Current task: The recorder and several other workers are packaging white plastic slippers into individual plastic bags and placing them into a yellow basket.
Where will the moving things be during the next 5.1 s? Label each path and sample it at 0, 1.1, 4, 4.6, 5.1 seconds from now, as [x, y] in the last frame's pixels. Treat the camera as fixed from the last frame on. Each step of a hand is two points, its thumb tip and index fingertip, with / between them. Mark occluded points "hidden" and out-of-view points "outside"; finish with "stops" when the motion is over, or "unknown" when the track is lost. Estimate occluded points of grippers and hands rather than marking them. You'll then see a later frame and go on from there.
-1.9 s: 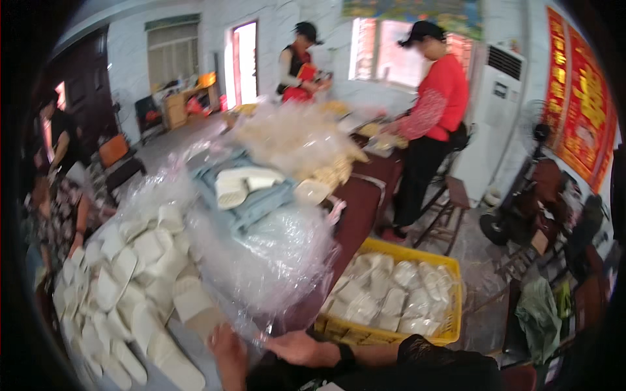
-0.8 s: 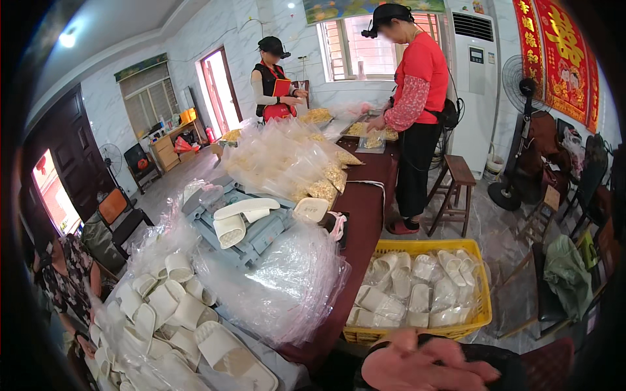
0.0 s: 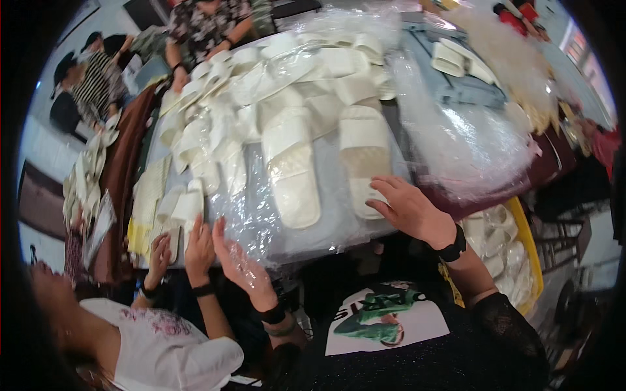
white plastic slipper: [366, 161] [385, 105] [412, 129] [397, 114] [414, 106]
white plastic slipper: [291, 166] [339, 156] [374, 151] [391, 164] [408, 148]
clear plastic bag: [269, 200] [260, 216] [345, 101] [385, 117] [379, 148]
left hand: [238, 238]/[222, 218] [225, 237]/[209, 217] [359, 230]/[319, 198] [385, 206]/[379, 189] [353, 241]/[354, 234]
right hand: [375, 205]/[378, 181] [375, 136]/[374, 121] [389, 144]/[380, 137] [394, 159]/[392, 146] [413, 145]/[410, 131]

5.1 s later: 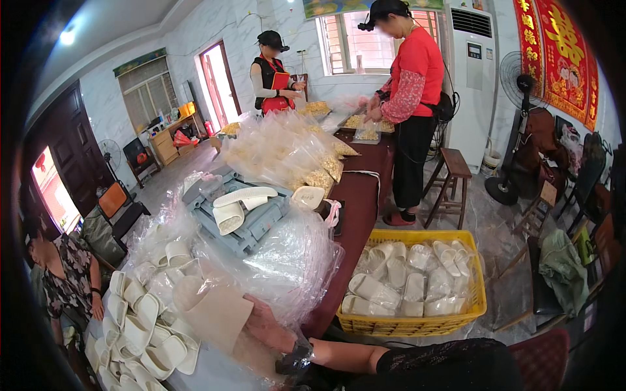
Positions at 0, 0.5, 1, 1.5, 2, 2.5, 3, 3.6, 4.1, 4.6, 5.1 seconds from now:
white plastic slipper: [207, 298] [243, 309] [238, 314] [238, 326] stops
white plastic slipper: [227, 326] [224, 345] [226, 354] [227, 360] stops
clear plastic bag: [230, 327] [233, 329] [235, 336] [247, 344] [244, 347] [243, 352] [252, 346] [253, 349] [245, 353] [250, 348] [252, 349]
left hand: [288, 388]/[285, 384] outside/[272, 382] outside/[287, 385] outside outside [310, 381]/[310, 376] [306, 385]/[307, 379] [308, 388]/[307, 380] [320, 363]/[322, 357] outside/[304, 385] outside/[303, 389]
right hand: [235, 317]/[228, 307] [221, 323]/[221, 315] [236, 351]/[229, 338] outside outside outside unknown

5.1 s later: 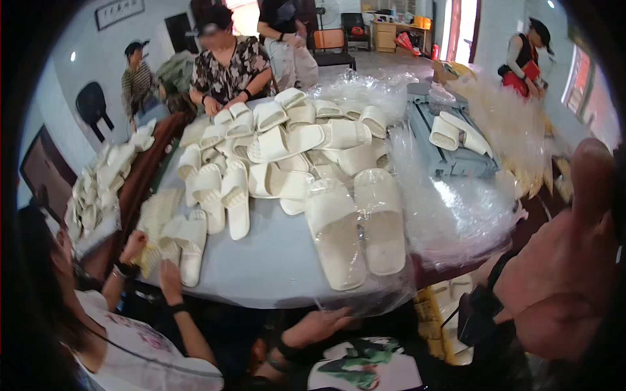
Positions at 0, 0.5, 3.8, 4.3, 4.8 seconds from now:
white plastic slipper: [380, 221] [380, 221] [523, 292] [489, 324] [487, 302]
white plastic slipper: [335, 234] [335, 234] [488, 319] [464, 339] [471, 327]
clear plastic bag: [360, 244] [359, 247] [495, 304] [474, 333] [478, 316]
left hand: [348, 321]/[351, 310] [337, 316]/[339, 301] [355, 337]/[358, 320] [370, 340]/[370, 324] [376, 338]/[370, 323]
right hand: [592, 297]/[597, 117] [583, 203]/[566, 128] [506, 308]/[504, 300] [459, 334]/[454, 328] [473, 336]/[475, 323]

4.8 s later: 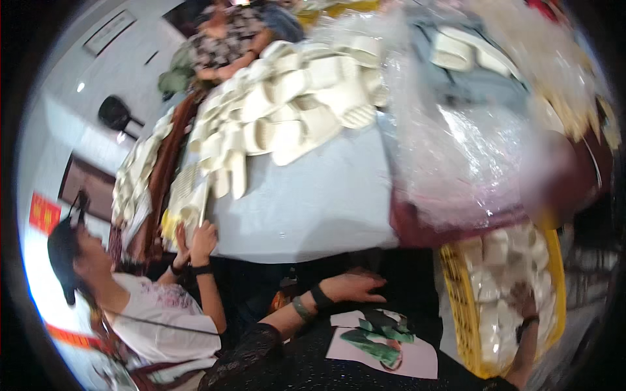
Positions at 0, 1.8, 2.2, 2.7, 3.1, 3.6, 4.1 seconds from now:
white plastic slipper: [236, 164] [238, 149] [326, 201] [375, 223] [395, 226] [392, 224] [379, 233]
white plastic slipper: [217, 162] [207, 142] [280, 175] [326, 192] [334, 212] [349, 212] [342, 209]
left hand: [383, 301]/[382, 282] [232, 154]/[224, 149] [314, 209]/[301, 184] [324, 212]/[312, 190] [330, 230]/[323, 201] [356, 230]/[347, 208] [346, 227]/[334, 199]
right hand: [507, 305]/[512, 289] [380, 246]/[373, 238] [353, 255]/[375, 192] [397, 218]/[406, 187] [416, 221]/[422, 193] [411, 220]/[418, 193] [386, 241]/[398, 216]

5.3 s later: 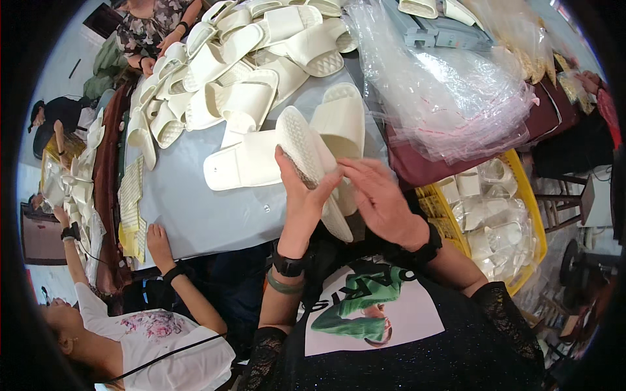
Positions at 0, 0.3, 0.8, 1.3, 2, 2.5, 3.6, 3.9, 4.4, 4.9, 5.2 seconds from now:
white plastic slipper: [312, 170] [316, 168] [307, 164] [288, 167] [295, 180] [289, 177] [294, 154] [283, 158] [288, 162] [264, 166] [249, 168]
white plastic slipper: [340, 132] [348, 137] [347, 135] [356, 153] [367, 153] [359, 156] [361, 149] [347, 138] [359, 141] [333, 129] [321, 127]
left hand: [332, 171]/[284, 142] [334, 171]/[295, 137] [306, 155]/[305, 131] [244, 155]/[294, 120] [262, 172]/[299, 144] [254, 159]/[298, 132] [256, 137]/[301, 111] [242, 150]/[287, 119] [241, 149]/[297, 121] [216, 159]/[287, 122] [199, 152]/[266, 118]
right hand: [349, 200]/[350, 160] [351, 190]/[367, 151] [363, 184]/[366, 154] [379, 185]/[380, 164] [396, 178]/[389, 162] [389, 181]/[387, 163] [374, 125]/[368, 122] [376, 132]/[368, 138] [373, 169]/[382, 157] [330, 139]/[358, 92] [319, 173]/[346, 105]

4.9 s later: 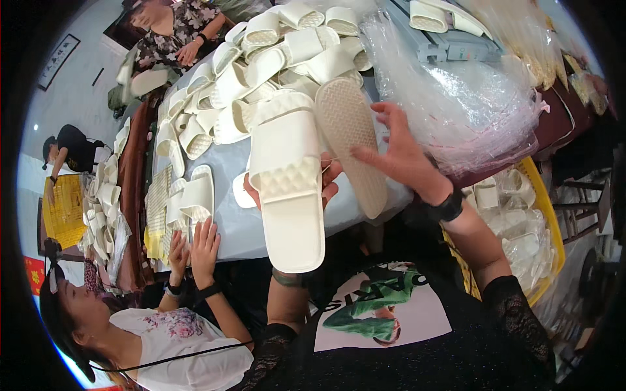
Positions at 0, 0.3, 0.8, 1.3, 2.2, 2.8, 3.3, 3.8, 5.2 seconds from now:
white plastic slipper: [289, 180] [274, 182] [261, 190] [278, 200] [270, 176] [292, 183] [353, 195] [333, 160] [319, 161]
white plastic slipper: [351, 147] [340, 145] [358, 204] [393, 159] [364, 168] [368, 137] [365, 128] stops
white plastic slipper: [243, 191] [243, 191] [243, 191] [243, 191] [243, 191] [243, 191] [243, 191] [264, 178] [254, 182]
left hand: [245, 173]/[310, 140] [229, 166]/[290, 137] [236, 165]/[289, 149] [246, 184]/[300, 155] [230, 191]/[278, 135] [260, 186]/[313, 153] [307, 186]/[287, 173] [274, 175]/[270, 188] [452, 159]/[450, 124]
right hand: [349, 156]/[374, 111] [340, 187]/[363, 124] [422, 203]/[365, 162] [451, 197]/[414, 170] [397, 231]/[373, 212] [388, 129]/[376, 113] [386, 175]/[391, 156] [358, 152]/[355, 130] [456, 163]/[452, 156]

